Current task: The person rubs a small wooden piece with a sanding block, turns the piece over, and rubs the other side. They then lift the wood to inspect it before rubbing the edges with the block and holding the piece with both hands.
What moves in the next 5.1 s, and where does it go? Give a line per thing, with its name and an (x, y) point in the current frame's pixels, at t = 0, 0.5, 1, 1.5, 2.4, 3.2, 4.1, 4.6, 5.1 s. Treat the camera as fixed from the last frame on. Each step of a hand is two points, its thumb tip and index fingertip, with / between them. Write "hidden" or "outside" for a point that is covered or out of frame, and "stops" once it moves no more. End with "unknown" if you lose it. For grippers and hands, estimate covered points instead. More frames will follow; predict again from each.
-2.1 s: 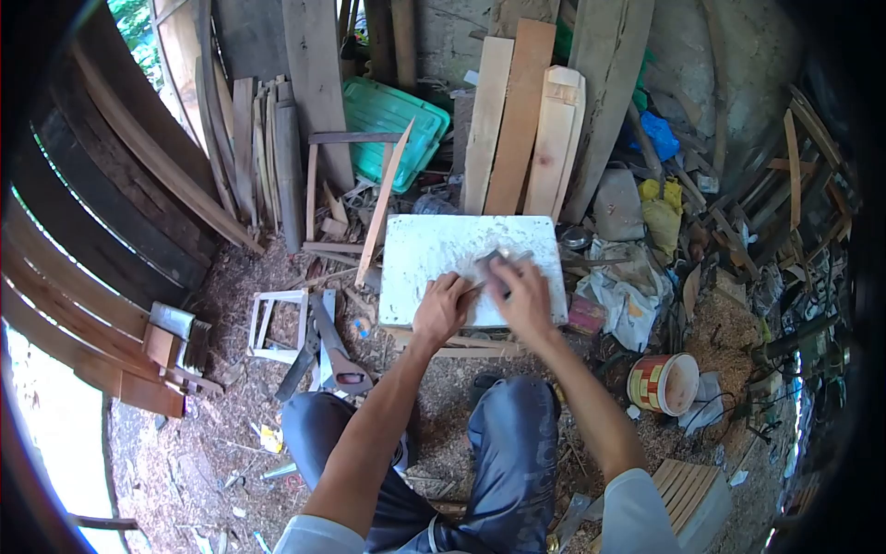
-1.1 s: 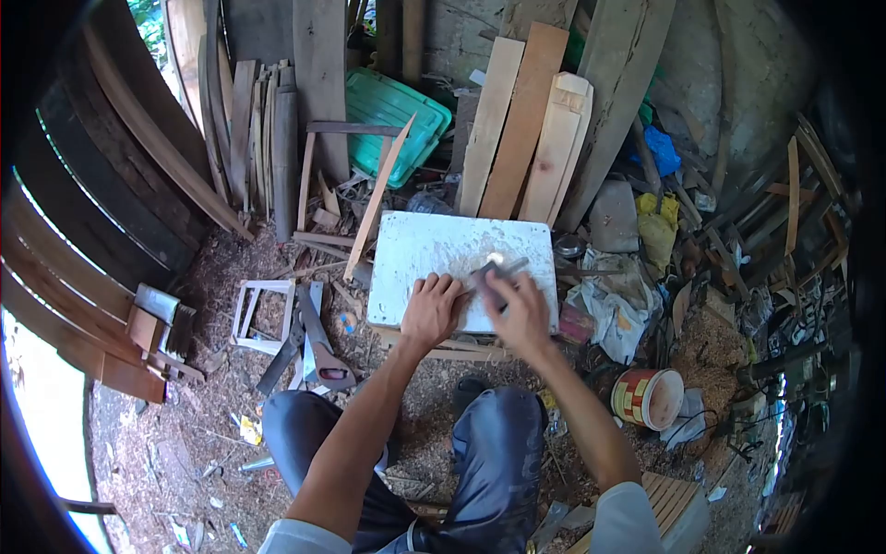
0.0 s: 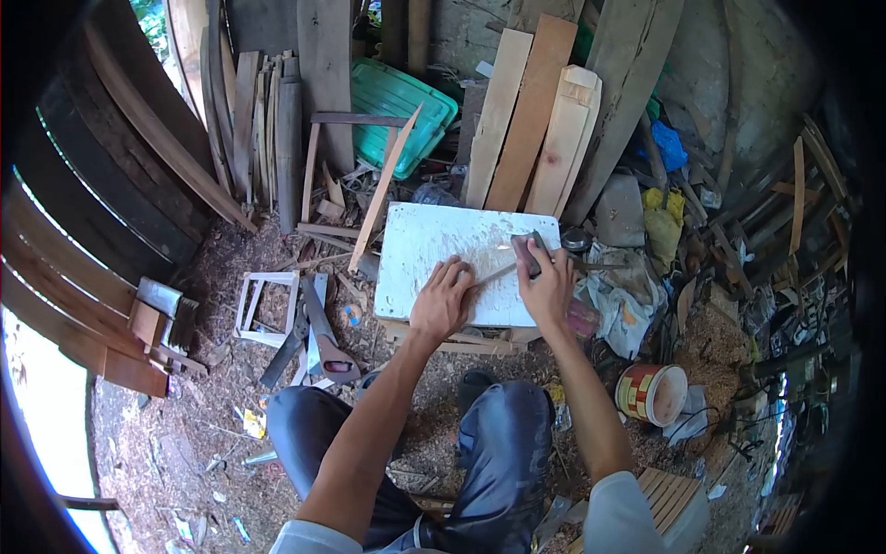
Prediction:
dark sanding block: (527, 252) (491, 275) (514, 259) (521, 253) (487, 275) (504, 261) (519, 251) (486, 277) (492, 269)
small flat wooden strip: (494, 273) (498, 271) (489, 276) (494, 273) (498, 270) (484, 277) (490, 274) (496, 271) (477, 281)
right hand: (517, 267)/(525, 249) (489, 292)/(495, 269) (511, 272)/(516, 253) (514, 265)/(523, 245) (487, 294)/(490, 272) (500, 275)/(506, 254) (515, 265)/(523, 246) (482, 295)/(488, 270) (490, 286)/(495, 265)

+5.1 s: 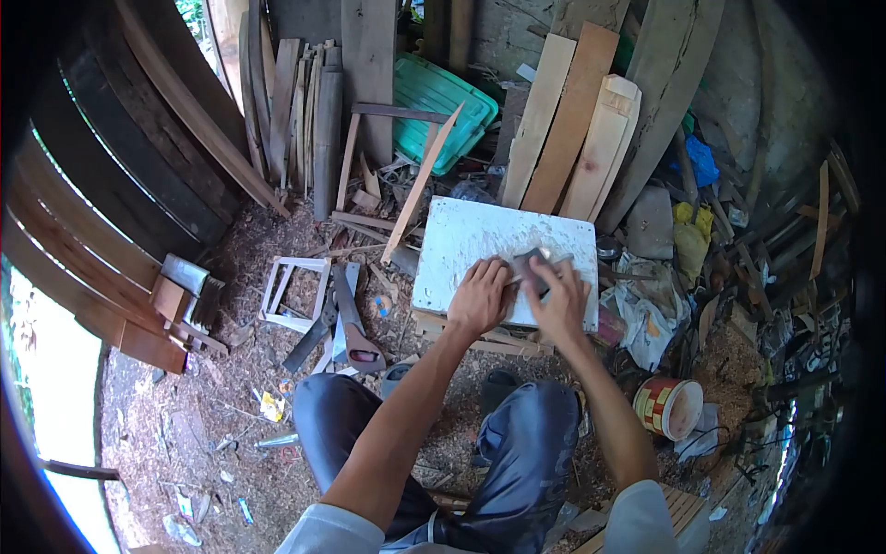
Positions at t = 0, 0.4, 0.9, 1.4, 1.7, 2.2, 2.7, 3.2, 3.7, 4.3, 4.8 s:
dark sanding block: (532, 269) (538, 267) (561, 251) (531, 271) (563, 255) (535, 272) (562, 254) (558, 252) (524, 274) (562, 249) (533, 265)
small flat wooden strip: (516, 280) (521, 277) (532, 273) (536, 270) (533, 274) (536, 270) (533, 273) (532, 273) (538, 269) (533, 271) (522, 276)
right hand: (529, 285)/(535, 265) (534, 283)/(542, 260) (555, 265)/(565, 246) (530, 287)/(537, 263) (560, 266)/(571, 247) (530, 290)/(538, 267) (557, 265)/(565, 247) (552, 263)/(561, 244) (520, 291)/(526, 268) (556, 260)/(566, 243) (530, 279)/(537, 258)

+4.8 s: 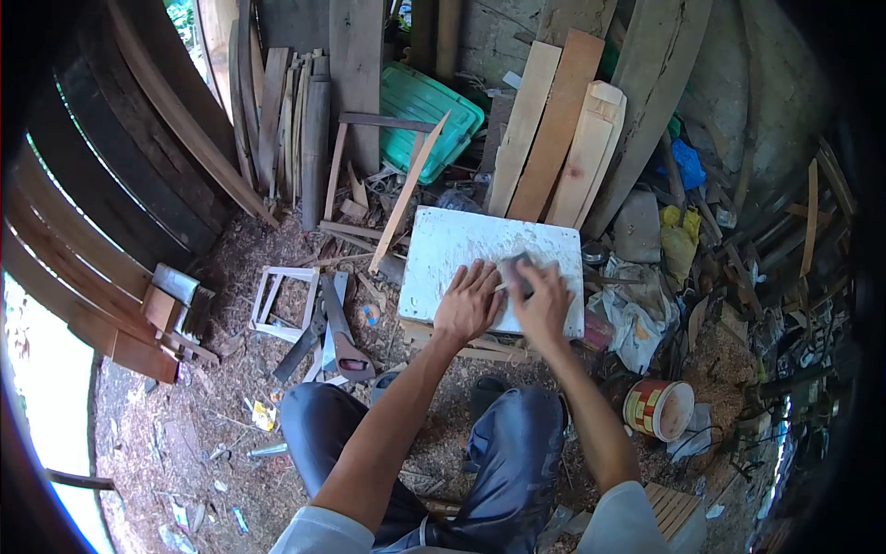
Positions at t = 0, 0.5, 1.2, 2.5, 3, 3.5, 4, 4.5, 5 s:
dark sanding block: (518, 273) (524, 275) (514, 283) (521, 275) (553, 261) (548, 260) (511, 278) (517, 278) (540, 260)
small flat wooden strip: (507, 284) (508, 286) (526, 276) (506, 286) (520, 280) (519, 280) (523, 277) (519, 278) (515, 281)
right hand: (514, 287)/(521, 266) (521, 290)/(526, 268) (514, 297)/(521, 277) (519, 291)/(525, 269) (546, 271)/(555, 254) (541, 269)/(551, 250) (507, 295)/(514, 274) (513, 294)/(519, 271) (536, 272)/(546, 252)

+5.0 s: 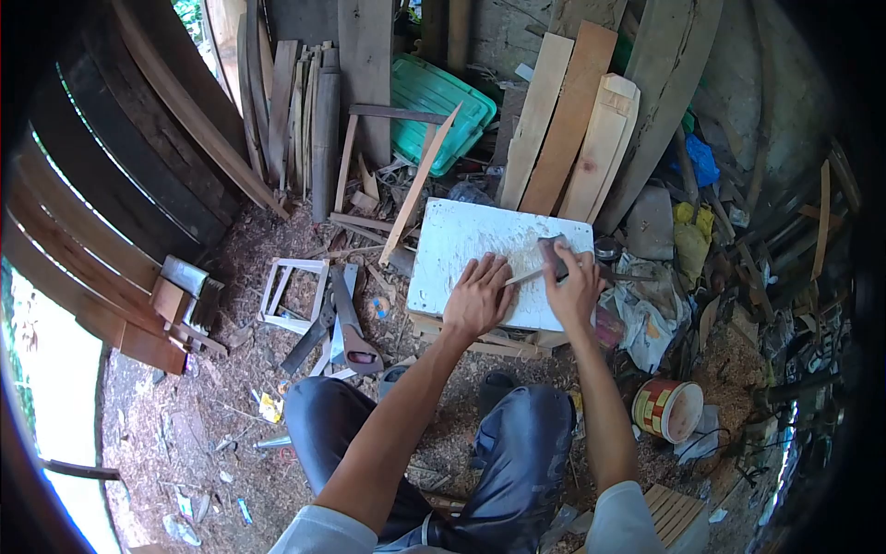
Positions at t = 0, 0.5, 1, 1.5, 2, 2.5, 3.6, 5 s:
dark sanding block: (552, 255) (563, 253) (580, 259) (576, 238) (590, 280) (590, 280) (590, 280) (561, 248)
small flat wooden strip: (526, 276) (530, 275) (540, 270) (522, 211) (458, 178) (457, 203) (501, 260) (521, 272)
left hand: (509, 288)/(505, 267) (510, 287)/(506, 268) (509, 288)/(508, 267) (503, 245)/(501, 244) (481, 225)/(480, 215) (458, 195)/(462, 189) (467, 274)/(475, 253) (494, 304)/(499, 293)
right hand: (548, 267)/(558, 246) (558, 261)/(568, 244) (574, 267)/(588, 248) (556, 230)/(556, 223) (491, 249)/(497, 229) (490, 247)/(490, 235) (529, 271)/(533, 250) (550, 264)/(557, 247)

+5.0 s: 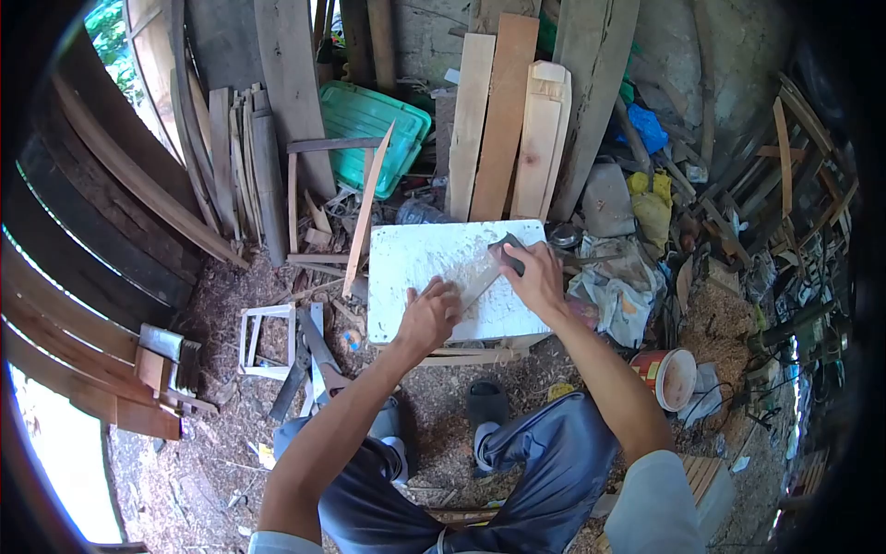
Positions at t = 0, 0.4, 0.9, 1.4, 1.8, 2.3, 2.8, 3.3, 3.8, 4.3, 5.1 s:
dark sanding block: (508, 253) (495, 264) (488, 270) (483, 271) (461, 296) (500, 268) (484, 266) (474, 285) (506, 265) (485, 270) (486, 287)
small flat wooden strip: (475, 284) (471, 290) (470, 290) (459, 289) (447, 300) (464, 284) (465, 293) (459, 297) (474, 287) (466, 292) (466, 293)
left hand: (454, 321)/(456, 308) (457, 321)/(458, 308) (451, 318)/(455, 304) (437, 313)/(437, 308) (443, 314)/(436, 299) (440, 314)/(435, 298) (459, 316)/(448, 291) (462, 308)/(441, 269) (450, 301)/(439, 268) stops
right hand: (503, 270)/(507, 251) (490, 280)/(493, 266) (486, 283)/(486, 264) (479, 290)/(480, 269) (463, 304)/(463, 288) (499, 281)/(503, 259) (481, 282)/(484, 257) (474, 298)/(475, 277) (496, 282)/(495, 265) (482, 284)/(487, 262) (481, 300)/(477, 283)

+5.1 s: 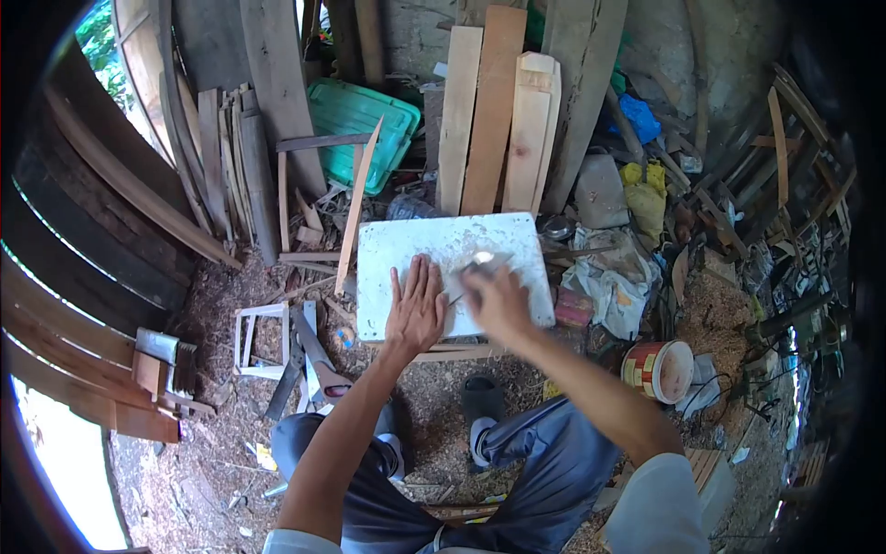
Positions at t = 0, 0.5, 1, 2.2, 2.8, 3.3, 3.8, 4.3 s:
dark sanding block: (473, 283) (486, 263) (498, 246) (515, 244) (453, 289) (472, 272) (508, 249) (488, 268)
right hand: (471, 295)/(466, 278) (483, 274)/(482, 258) (500, 258)/(498, 241) (511, 251)/(513, 236) (455, 305)/(453, 285) (473, 288)/(472, 265) (505, 266)/(508, 243) (485, 281)/(484, 260)

